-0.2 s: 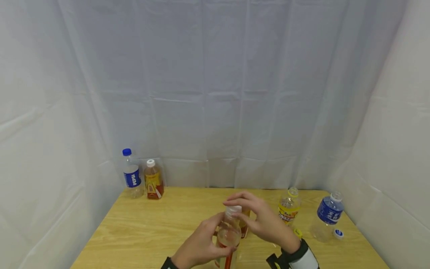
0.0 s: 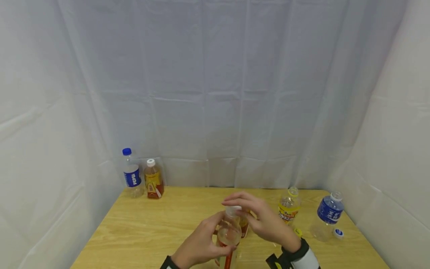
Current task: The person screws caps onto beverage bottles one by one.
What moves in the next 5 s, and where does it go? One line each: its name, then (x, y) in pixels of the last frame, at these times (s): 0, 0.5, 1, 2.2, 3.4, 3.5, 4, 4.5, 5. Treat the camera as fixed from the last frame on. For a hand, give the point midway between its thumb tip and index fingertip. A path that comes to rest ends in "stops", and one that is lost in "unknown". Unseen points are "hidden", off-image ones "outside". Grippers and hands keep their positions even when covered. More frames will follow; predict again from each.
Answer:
clear bottle with red and white label: (228, 241) (229, 241) (229, 240) (229, 237) (218, 227) (212, 222) (180, 181) stops
plain white bottle cap: (234, 209) (235, 208) (237, 208) (236, 207) (224, 200) (218, 197) (180, 163) (175, 160) (175, 160)
left hand: (230, 226) (231, 228) (231, 227) (231, 225) (219, 216) (212, 212) (177, 176) (172, 172) (213, 195)
right hand: (224, 205) (226, 204) (223, 206) (226, 203) (213, 197) (215, 195) (236, 206) (241, 214) (258, 224)

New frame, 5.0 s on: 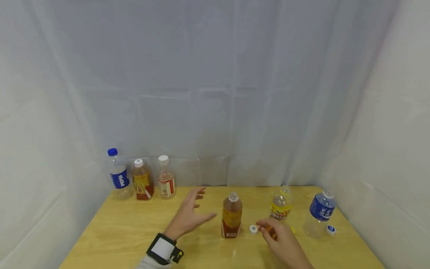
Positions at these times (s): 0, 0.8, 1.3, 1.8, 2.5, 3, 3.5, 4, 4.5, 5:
tea bottle with amber and dark red label: (232, 217) (208, 220) (200, 225) (202, 226) (209, 229) (210, 230) (208, 233) (207, 232) (209, 234) (211, 235)
white cap with printed top: (253, 229) (253, 229) (249, 224) (245, 219) (215, 198) (216, 201) (217, 201) (216, 203) (217, 205) (220, 204)
left hand: (203, 196) (208, 204) (202, 207) (205, 209) (211, 212) (212, 212) (212, 216) (211, 216) (212, 216) (214, 218)
right hand: (250, 224) (245, 229) (244, 229) (235, 216) (208, 194) (206, 196) (206, 200) stops

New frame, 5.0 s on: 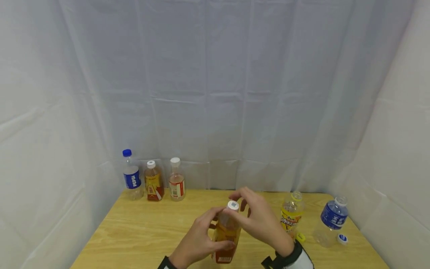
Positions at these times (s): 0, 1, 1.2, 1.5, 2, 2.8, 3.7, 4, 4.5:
tea bottle with amber and dark red label: (228, 235) (227, 235) (225, 237) (224, 237) (224, 239) (225, 237) (225, 235) (222, 226) (200, 192)
white cap with printed top: (233, 205) (228, 206) (228, 211) (227, 208) (226, 207) (227, 205) (229, 203) (225, 200) (202, 172)
left hand: (226, 220) (224, 221) (223, 222) (223, 222) (223, 221) (224, 220) (225, 220) (220, 213) (196, 184)
right hand: (220, 204) (217, 205) (216, 207) (216, 205) (216, 203) (217, 200) (221, 202) (222, 198) (245, 218)

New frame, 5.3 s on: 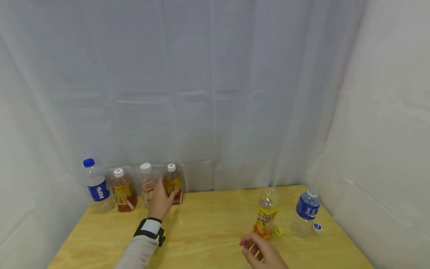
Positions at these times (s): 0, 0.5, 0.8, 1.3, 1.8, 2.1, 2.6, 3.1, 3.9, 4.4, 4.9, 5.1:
bottle with yellow and orange label: (265, 214) (265, 214) (266, 215) (227, 218) (189, 224) (187, 224) (189, 230) (191, 236) (190, 238) stops
yellow bottle cap: (279, 232) (279, 232) (279, 232) (279, 232) (265, 226) (256, 222) (238, 214) (199, 199) (191, 205) stops
left hand: (166, 181) (240, 204) (260, 203) (224, 206) (189, 212) (186, 212) (188, 215) (190, 218) stops
right hand: (235, 242) (245, 262) unknown

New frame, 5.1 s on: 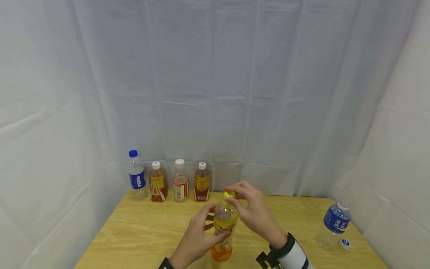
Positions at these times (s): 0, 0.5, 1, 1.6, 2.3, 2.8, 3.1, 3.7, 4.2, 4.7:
yellow bottle cap: (230, 195) (229, 196) (230, 196) (232, 197) (233, 199) (235, 200) (235, 200) (236, 203) (241, 203) (240, 204)
left hand: (220, 214) (221, 214) (221, 214) (222, 214) (224, 214) (224, 216) (224, 215) (226, 217) stops
right hand: (217, 194) (218, 194) (218, 195) (222, 193) (222, 194) (224, 197) (224, 196) (226, 197) (227, 200) (227, 201)

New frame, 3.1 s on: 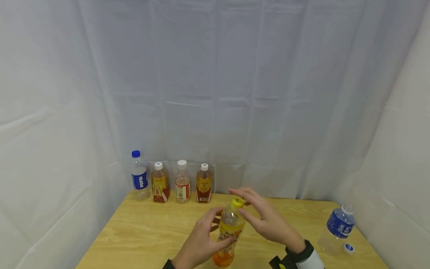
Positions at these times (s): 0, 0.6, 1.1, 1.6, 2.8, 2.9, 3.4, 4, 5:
bottle with yellow and orange label: (229, 235) (230, 236) (232, 237) (231, 238) (230, 236) (230, 236) (232, 237) (232, 237) (225, 191)
yellow bottle cap: (238, 203) (239, 205) (243, 206) (242, 206) (238, 204) (238, 204) (239, 206) (237, 205) (229, 169)
left hand: (226, 218) (228, 219) (231, 221) (230, 221) (228, 220) (228, 220) (229, 219) (229, 219) (221, 181)
right hand: (226, 198) (228, 200) (229, 203) (229, 203) (225, 201) (224, 199) (225, 204) (226, 201) (251, 213)

